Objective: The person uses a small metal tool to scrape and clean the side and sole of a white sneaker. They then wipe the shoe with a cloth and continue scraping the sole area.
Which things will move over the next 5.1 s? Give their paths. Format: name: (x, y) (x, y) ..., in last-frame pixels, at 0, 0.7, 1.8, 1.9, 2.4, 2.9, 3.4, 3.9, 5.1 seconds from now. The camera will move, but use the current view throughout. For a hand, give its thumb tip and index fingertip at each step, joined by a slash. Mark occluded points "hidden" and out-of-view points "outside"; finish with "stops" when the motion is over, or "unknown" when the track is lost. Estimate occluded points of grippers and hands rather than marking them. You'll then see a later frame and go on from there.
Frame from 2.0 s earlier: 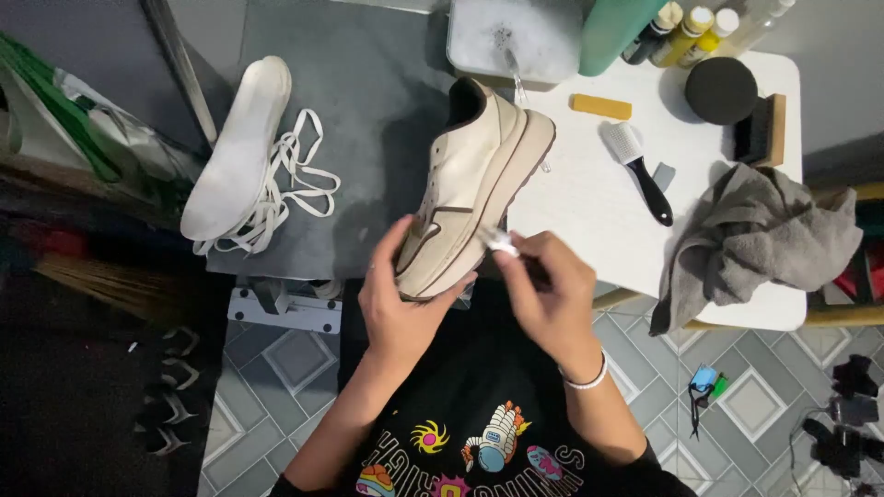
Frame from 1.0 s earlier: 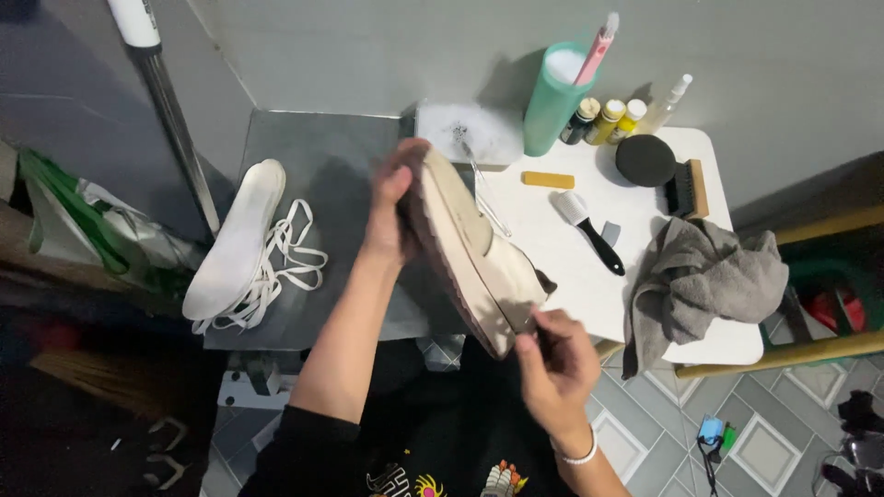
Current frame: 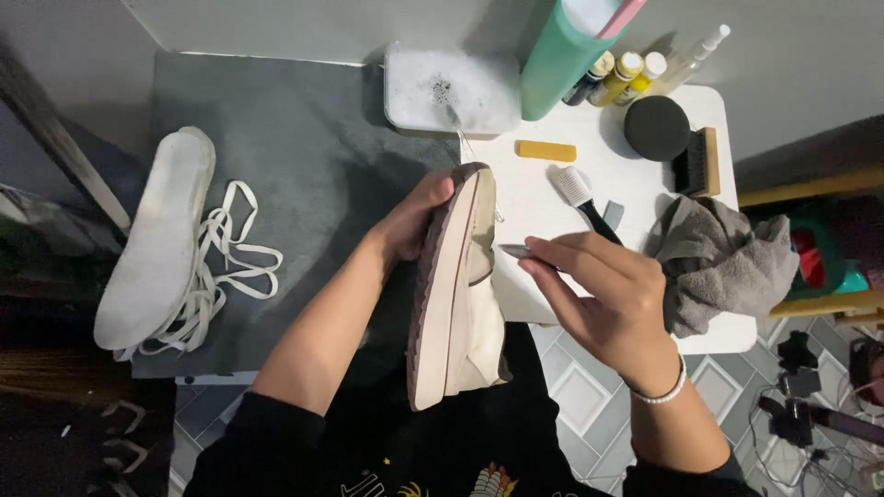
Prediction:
small metal thread snips: (522, 251) (498, 231) (499, 233) (497, 232) (500, 236) (518, 235) (516, 260) (503, 229) (503, 237)
right hand: (525, 255)/(522, 249) (513, 231)/(505, 235) (515, 232)/(517, 248) (515, 232)/(514, 243) (515, 237)/(518, 253) (526, 238)/(523, 237) (513, 270)/(509, 247) (517, 233)/(510, 237) (504, 238)/(507, 245)

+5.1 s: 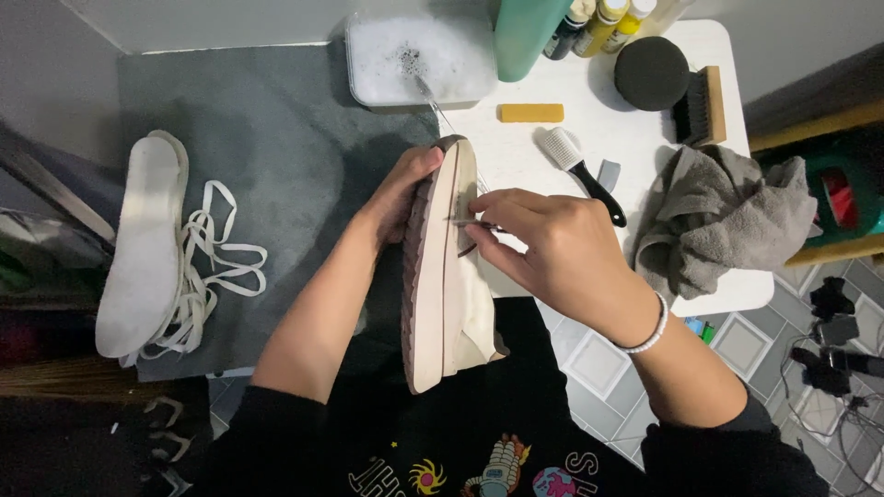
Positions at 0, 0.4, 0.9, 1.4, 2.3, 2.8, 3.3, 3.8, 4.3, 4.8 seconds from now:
small metal thread snips: (478, 224) (481, 221) (485, 235) (488, 230) (487, 221) (488, 233) (489, 238) (488, 243) (486, 239) (483, 228)
left hand: (437, 156)/(461, 170) (435, 156)/(450, 177) (432, 152)/(454, 164) (438, 152)/(451, 175) (436, 148)/(452, 171) (440, 153)/(454, 176) (428, 152)/(444, 171) (441, 138)/(442, 179) (423, 147)/(453, 163) (434, 150)/(457, 162)

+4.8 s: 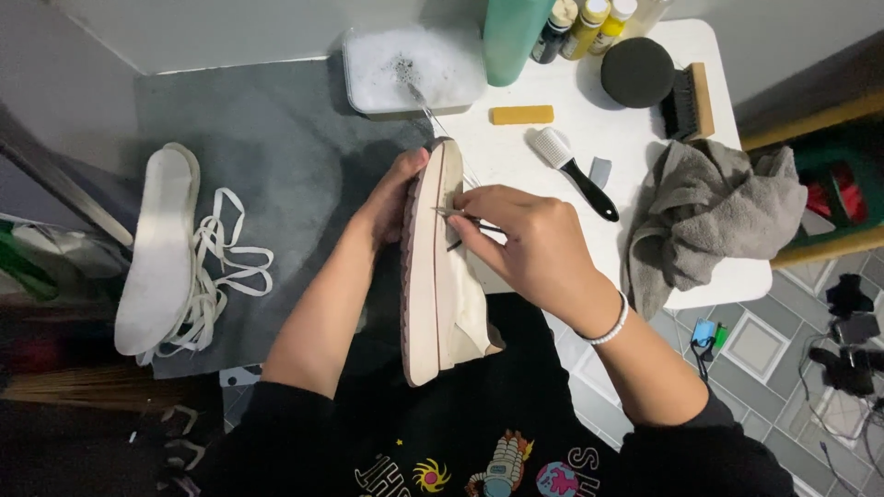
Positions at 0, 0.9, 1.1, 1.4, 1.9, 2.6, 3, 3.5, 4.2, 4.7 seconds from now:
left hand: (428, 152)/(452, 164) (430, 150)/(451, 163) (426, 150)/(448, 156) (430, 148)/(454, 157) (433, 137)/(434, 175) (421, 142)/(438, 164) (426, 138)/(440, 176) (431, 139)/(447, 171) (425, 140)/(417, 180) (421, 153)/(449, 169)

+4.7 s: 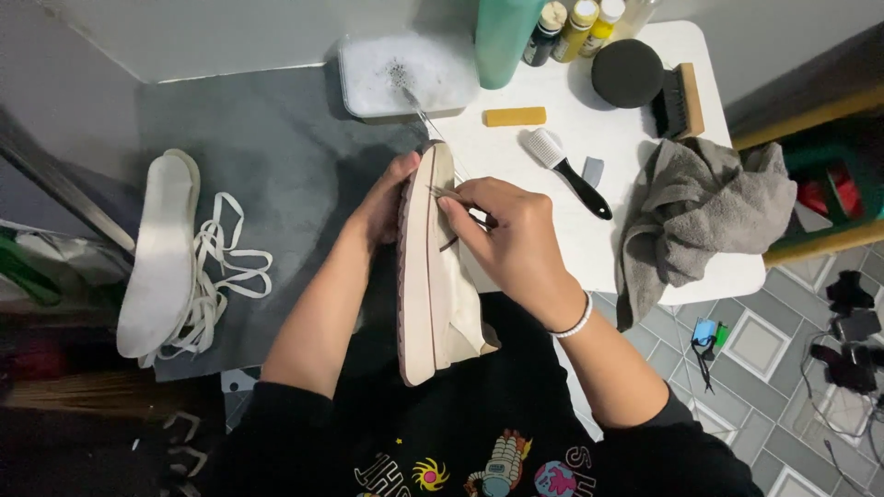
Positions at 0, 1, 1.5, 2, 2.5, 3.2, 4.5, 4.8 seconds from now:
left hand: (417, 154)/(445, 170) (422, 149)/(448, 170) (420, 137)/(415, 183) (425, 140)/(430, 176) (427, 154)/(445, 173) (429, 137)/(433, 174) (429, 145)/(433, 182) (427, 144)/(418, 185)

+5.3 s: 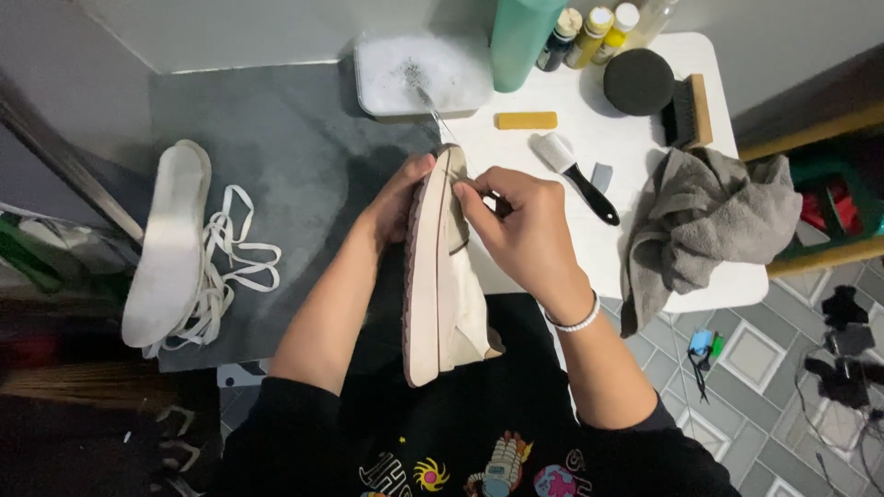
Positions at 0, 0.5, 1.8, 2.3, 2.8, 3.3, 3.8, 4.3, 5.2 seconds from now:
small metal thread snips: (478, 188) (474, 217) (475, 224) (475, 211) (476, 227) (480, 201) (482, 245) (474, 232) (479, 226)
right hand: (465, 183)/(467, 203) (459, 213)/(465, 228) (454, 220)/(468, 233) (455, 206)/(468, 229) (455, 224)/(476, 245) (465, 197)/(472, 217) (460, 234)/(474, 251) (456, 225)/(470, 243) (459, 219)/(470, 236)

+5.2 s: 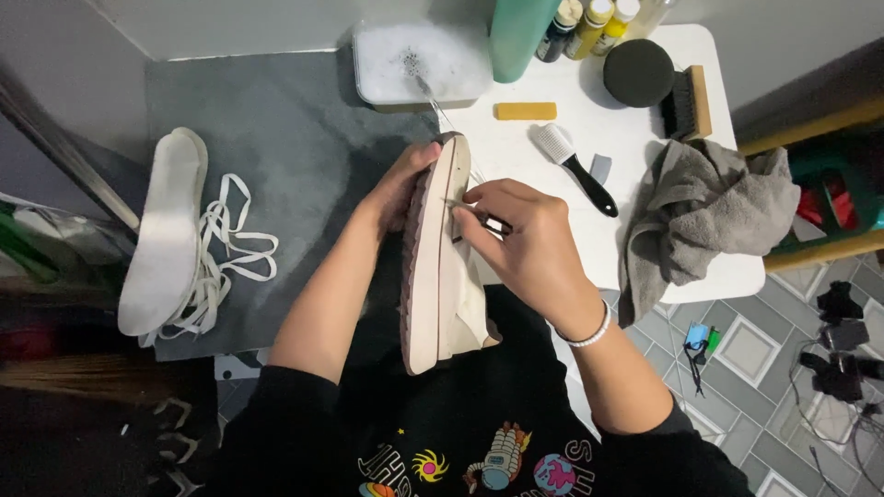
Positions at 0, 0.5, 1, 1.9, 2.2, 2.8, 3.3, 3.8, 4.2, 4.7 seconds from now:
left hand: (445, 131)/(440, 171) (444, 133)/(440, 170) (443, 132)/(434, 169) (443, 134)/(427, 171) (439, 126)/(421, 168) (442, 134)/(434, 173) (441, 138)/(434, 171) (440, 137)/(438, 171) (442, 131)/(430, 168) (440, 132)/(442, 169)
right hand: (458, 206)/(469, 223) (453, 209)/(464, 225) (459, 215)/(473, 233) (459, 215)/(475, 233) (457, 213)/(473, 232) (461, 220)/(479, 239) (459, 206)/(479, 230) (458, 207)/(476, 230) (460, 216)/(476, 233) (457, 205)/(470, 223)

